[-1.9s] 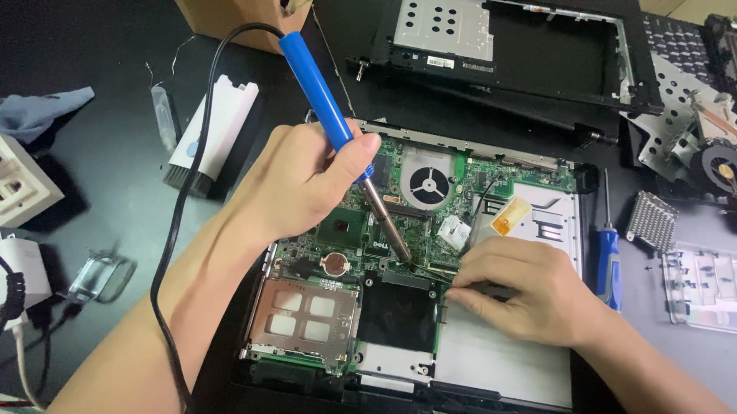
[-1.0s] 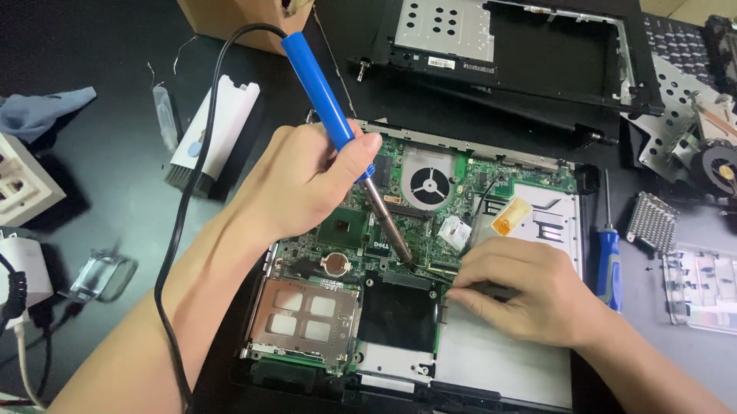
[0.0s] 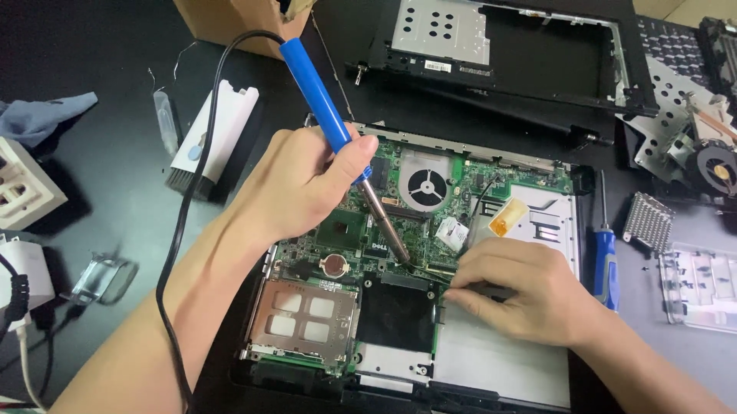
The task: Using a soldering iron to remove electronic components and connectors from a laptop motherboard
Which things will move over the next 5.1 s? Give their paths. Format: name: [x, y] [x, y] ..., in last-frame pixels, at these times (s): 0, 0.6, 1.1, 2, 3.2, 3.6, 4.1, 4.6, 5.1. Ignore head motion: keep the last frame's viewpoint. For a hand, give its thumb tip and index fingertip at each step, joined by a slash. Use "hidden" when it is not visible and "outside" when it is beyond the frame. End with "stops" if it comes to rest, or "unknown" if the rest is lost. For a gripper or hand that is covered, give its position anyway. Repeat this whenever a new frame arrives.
left hand: [374, 140]/[335, 183] [376, 140]/[334, 183] [374, 141]/[336, 185] [374, 140]/[336, 184] [374, 139]/[332, 183] [367, 139]/[333, 203] [347, 137]/[364, 198] [343, 137]/[365, 192] [343, 136]/[367, 192]

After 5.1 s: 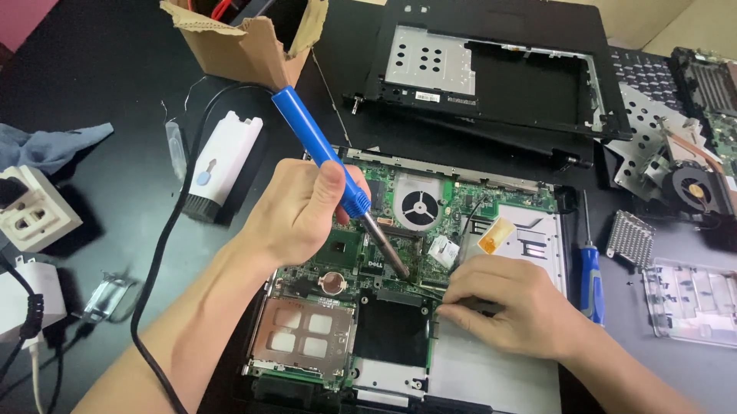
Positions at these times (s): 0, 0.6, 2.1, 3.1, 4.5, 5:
blue soldering iron: [336, 175] [337, 173] [277, 154] [317, 172] stops
metal tweezers: [443, 292] [443, 292] [450, 275] [454, 289] stops
left hand: [337, 166]/[361, 214] [342, 149]/[362, 185] [267, 102]/[253, 111] [334, 140]/[312, 148] stops
right hand: [443, 309]/[448, 308] [442, 310]/[447, 307] [472, 286]/[483, 299] [484, 293]/[477, 305] [474, 293]/[471, 303] [475, 294]/[470, 303]

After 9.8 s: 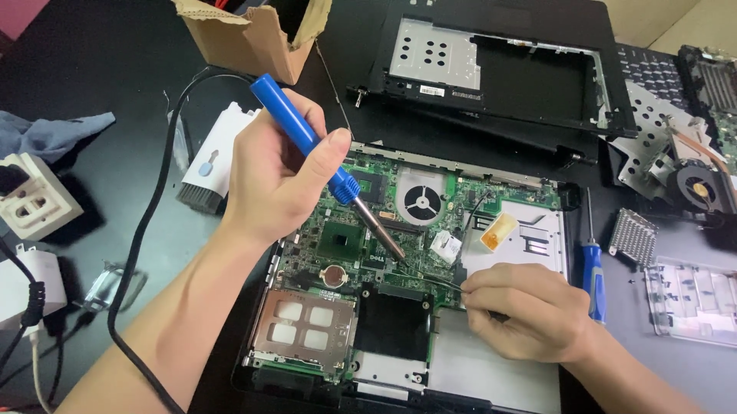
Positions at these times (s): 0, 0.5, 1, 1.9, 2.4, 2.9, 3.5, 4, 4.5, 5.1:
blue soldering iron: [328, 166] [328, 166] [329, 167] [326, 165] [311, 155] [311, 156] [305, 153] [307, 153] [309, 154] [314, 157]
metal tweezers: [450, 286] [449, 287] [446, 288] [442, 290] [442, 278] [438, 271] [446, 265] [444, 268] [449, 270] [452, 273]
left hand: [344, 134]/[324, 146] [348, 135]/[325, 146] [348, 135]/[325, 147] [331, 124]/[315, 134] [295, 97]/[293, 113] [294, 98]/[293, 114] [284, 93]/[288, 108] [290, 96]/[289, 110] [297, 98]/[289, 117] [306, 104]/[299, 121]
right hand: [472, 294]/[469, 303] [470, 294]/[468, 303] [469, 298]/[465, 302] [461, 302]/[458, 306] [459, 295]/[463, 294] [462, 282]/[453, 285] [465, 286]/[466, 288] [466, 290]/[468, 293] [490, 282]/[476, 296] [484, 282]/[474, 287]

